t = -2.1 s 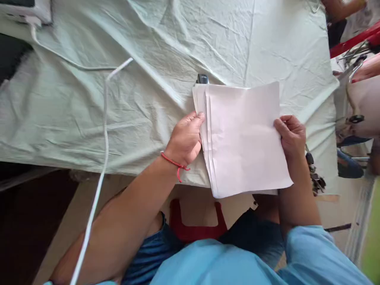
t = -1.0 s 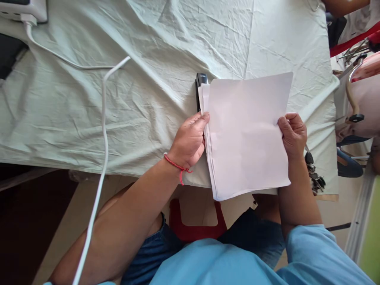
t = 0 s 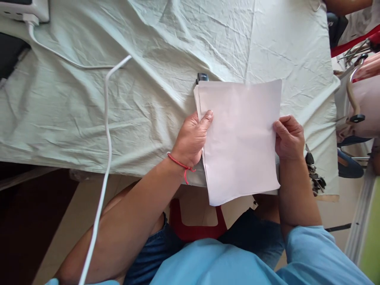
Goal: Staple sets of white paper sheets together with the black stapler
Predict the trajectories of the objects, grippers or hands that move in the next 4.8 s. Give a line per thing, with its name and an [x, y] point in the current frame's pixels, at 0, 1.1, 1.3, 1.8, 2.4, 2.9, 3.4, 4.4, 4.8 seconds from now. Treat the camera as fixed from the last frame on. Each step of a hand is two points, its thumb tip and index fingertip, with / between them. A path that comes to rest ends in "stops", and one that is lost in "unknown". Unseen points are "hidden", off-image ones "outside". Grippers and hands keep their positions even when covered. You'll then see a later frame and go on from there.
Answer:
stack of white paper sheets: [240, 141] [217, 104] [232, 92] [256, 111] [260, 115] [270, 107] [258, 95] [263, 144] [264, 180]
left hand: [217, 108]/[220, 106] [174, 89]/[177, 82] [193, 90]/[186, 76] [207, 123]/[202, 106] [202, 128]/[197, 121] [207, 119]/[200, 116] [217, 116]/[203, 119] [214, 142]/[204, 143] [221, 173]/[211, 179]
right hand: [274, 122]/[276, 123] [269, 147]/[258, 130] [262, 133]/[267, 122] [277, 132]/[287, 117] [266, 138]/[270, 130] [262, 133]/[264, 120] [267, 133]/[268, 120] [322, 110]/[282, 114] [299, 137]/[270, 137]

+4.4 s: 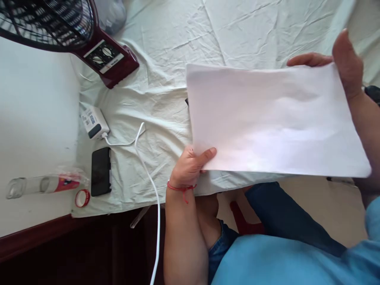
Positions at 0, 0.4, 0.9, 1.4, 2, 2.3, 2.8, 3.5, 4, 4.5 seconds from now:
stack of white paper sheets: [273, 120] [294, 158] [290, 153] [284, 151] [284, 156] [285, 156] [277, 147] [265, 133] [250, 135] [248, 133]
left hand: [220, 147]/[216, 150] [242, 170]/[237, 179] [222, 141]/[218, 142] [207, 131]/[193, 124] [202, 127]/[191, 123] [202, 131]/[192, 110] [200, 134]/[203, 114] [203, 121]/[211, 134] [213, 128]/[204, 138] [205, 125]/[202, 131]
right hand: [332, 34]/[286, 71] [318, 87]/[286, 104] [266, 123]/[267, 127] [262, 118]/[256, 113] [263, 113]/[253, 108] [264, 109]/[254, 104] [263, 110]/[260, 113] [267, 102]/[274, 106] [261, 111]/[263, 111] [263, 106]/[263, 105]

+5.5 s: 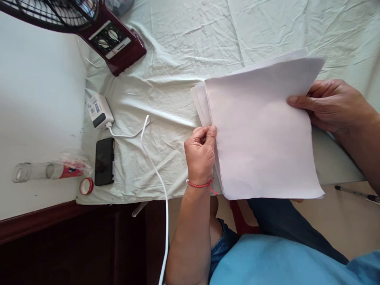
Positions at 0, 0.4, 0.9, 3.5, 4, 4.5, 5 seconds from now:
stack of white paper sheets: [261, 131] [256, 136] [260, 131] [213, 85] [237, 80] [255, 79] [269, 126]
left hand: [216, 123]/[219, 130] [217, 126]/[208, 136] [209, 128]/[208, 128] [174, 119]/[179, 116] [190, 116]/[187, 107] [200, 125]/[173, 108] [205, 140]/[203, 130]
right hand: [285, 102]/[283, 93] [282, 103]/[277, 96] [286, 99]/[284, 90] [310, 102]/[280, 110] [276, 123]/[274, 112] unknown

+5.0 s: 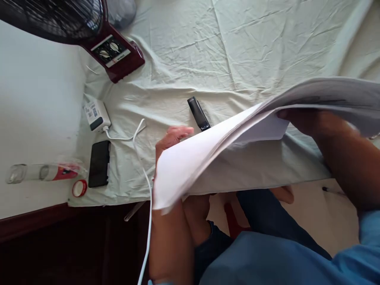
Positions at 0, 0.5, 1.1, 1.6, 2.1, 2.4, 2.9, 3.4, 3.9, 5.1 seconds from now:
stack of white paper sheets: [249, 131] [240, 155] [233, 131] [254, 159] [240, 112] [238, 113] [250, 145] [262, 152] [261, 150] [254, 148]
left hand: [195, 143]/[193, 134] [197, 145]/[198, 138] [199, 144]/[200, 140] [219, 165]/[218, 168] [197, 122]/[203, 125] [210, 120]/[215, 122] [232, 136]/[231, 143] [206, 130]/[208, 136] [205, 127]/[202, 128] [213, 130]/[213, 136]

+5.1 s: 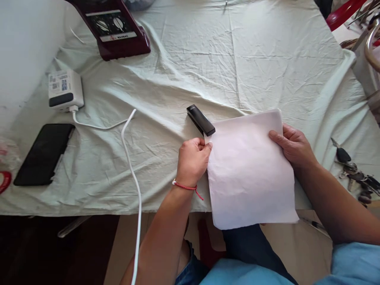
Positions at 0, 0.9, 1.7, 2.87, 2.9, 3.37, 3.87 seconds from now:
stack of white paper sheets: [251, 170] [245, 166] [260, 178] [238, 124] [239, 121] [244, 122] [276, 159]
left hand: [212, 143]/[211, 149] [206, 143]/[205, 153] [205, 136]/[204, 146] [193, 126]/[195, 129] [193, 127]/[194, 128] [204, 149]/[200, 139] [210, 169]/[199, 178]
right hand: [268, 131]/[264, 129] [266, 133]/[265, 132] [274, 145]/[270, 140] [276, 140]/[277, 120] [277, 137]/[279, 120] [277, 144]/[281, 135] [352, 104]/[295, 116]

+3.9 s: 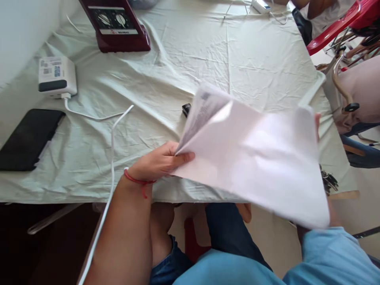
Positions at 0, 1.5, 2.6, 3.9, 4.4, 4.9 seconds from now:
stack of white paper sheets: [255, 154] [236, 149] [232, 148] [196, 83] [240, 109] [222, 170]
left hand: [200, 160]/[189, 169] [214, 140]/[207, 145] [207, 135]/[198, 133] [190, 122]/[188, 119] [183, 128]/[166, 110] [183, 141]/[186, 131]
right hand: [312, 114]/[274, 121] [258, 129]/[258, 125] [257, 130]/[258, 128] [274, 161]/[252, 138] unknown

